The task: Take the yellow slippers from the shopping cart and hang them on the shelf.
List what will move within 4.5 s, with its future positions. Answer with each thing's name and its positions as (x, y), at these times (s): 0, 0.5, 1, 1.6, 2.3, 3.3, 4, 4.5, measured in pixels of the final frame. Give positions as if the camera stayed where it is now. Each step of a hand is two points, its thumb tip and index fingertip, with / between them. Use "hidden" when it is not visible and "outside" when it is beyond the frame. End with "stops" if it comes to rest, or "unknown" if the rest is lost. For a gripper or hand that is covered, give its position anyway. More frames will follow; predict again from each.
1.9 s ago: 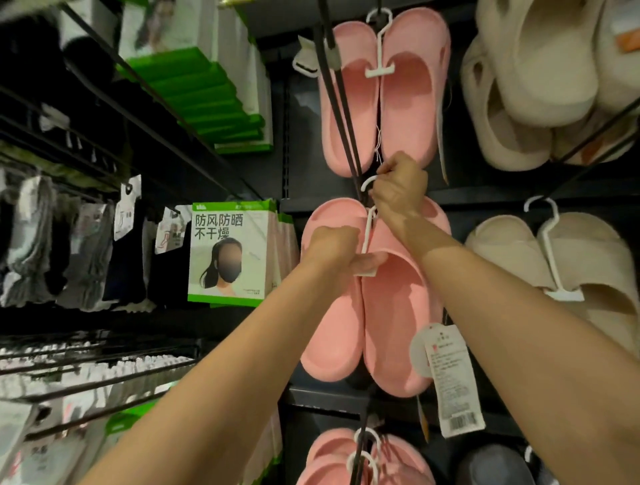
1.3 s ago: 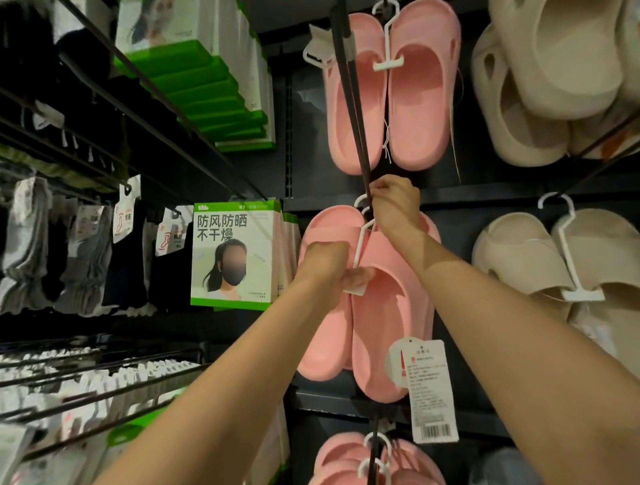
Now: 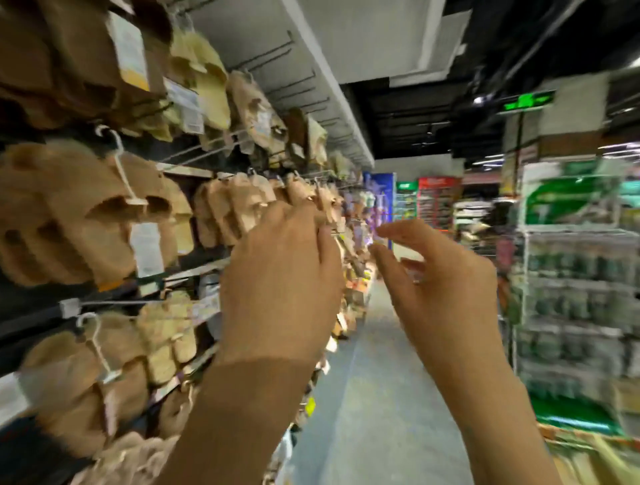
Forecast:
pair of yellow slippers: hidden outside outside outside outside outside (395, 369) (270, 378)
left hand: (325, 213)/(324, 209) (551, 262)/(552, 265) (612, 348)/(619, 347) (639, 415)/outside outside outside (404, 398)/(412, 401) (259, 361)/(206, 435)
right hand: (374, 242)/(371, 231) outside outside outside outside outside (346, 325)/(351, 337) (228, 304)/(221, 311)

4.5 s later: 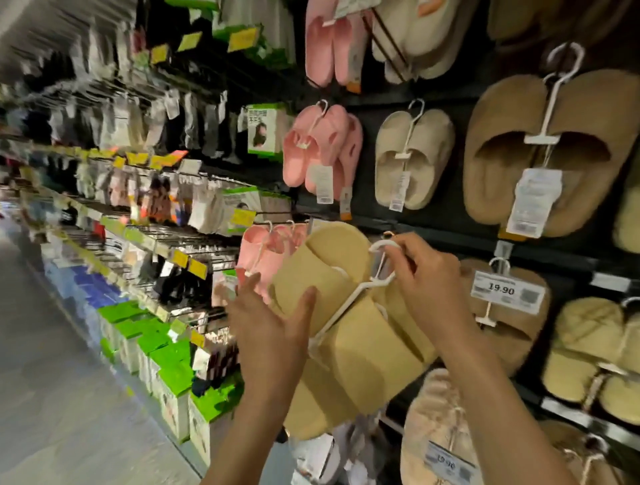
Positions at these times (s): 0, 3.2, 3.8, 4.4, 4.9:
pair of yellow slippers: (345, 330) outside outside hidden hidden
left hand: (318, 283)/(264, 269) (613, 339)/(568, 330) (508, 384)/(474, 369) unknown

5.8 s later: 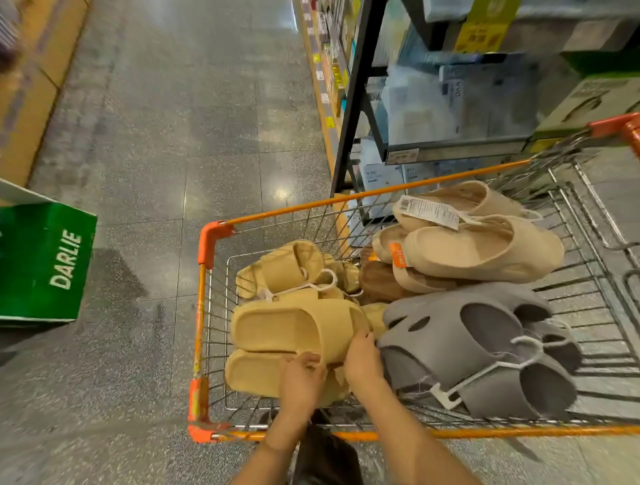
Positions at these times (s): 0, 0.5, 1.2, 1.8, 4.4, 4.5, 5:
pair of yellow slippers: (298, 350) (295, 350) (336, 303) hidden hidden hidden hidden
left hand: (324, 373)/(324, 367) (302, 344)/(309, 344) (313, 289)/(326, 280) outside unknown
right hand: (361, 348)/(367, 330) (356, 347)/(356, 331) (428, 263)/(416, 255) unknown

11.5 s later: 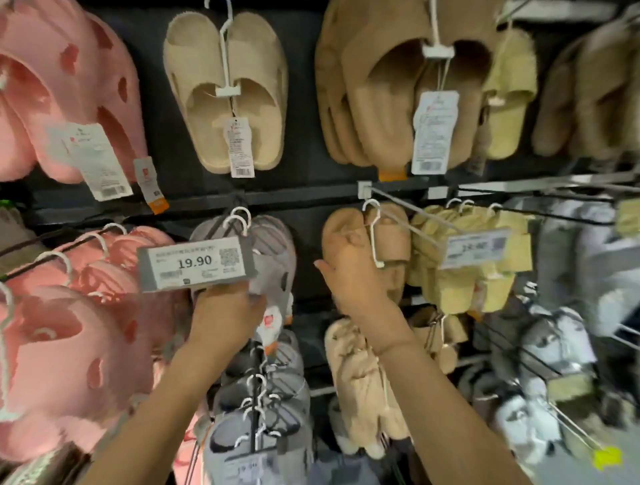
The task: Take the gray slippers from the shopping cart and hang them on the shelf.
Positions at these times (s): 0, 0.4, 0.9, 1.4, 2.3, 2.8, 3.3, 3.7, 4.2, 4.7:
left hand: (262, 299)/(252, 301) (598, 421)/(574, 378) unknown
right hand: (317, 258)/(329, 240) outside unknown

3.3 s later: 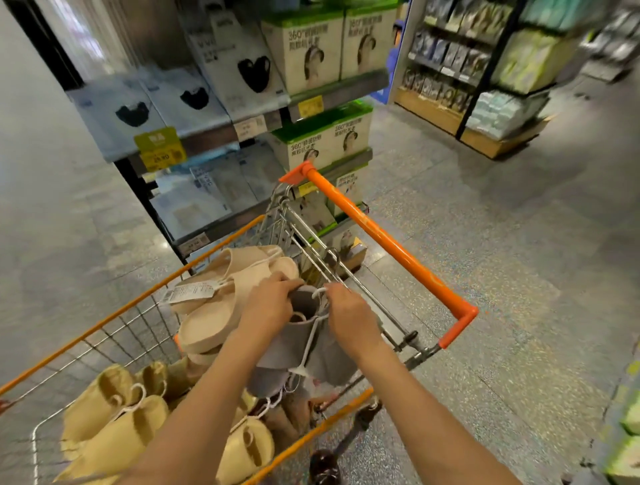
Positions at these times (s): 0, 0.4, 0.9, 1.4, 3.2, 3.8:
pair of gray slippers: (305, 345) (468, 325) hidden hidden hidden hidden
left hand: (296, 295)/(308, 280) (430, 225)/(463, 190) unknown
right hand: (332, 299)/(326, 297) (539, 225)/(524, 219) unknown

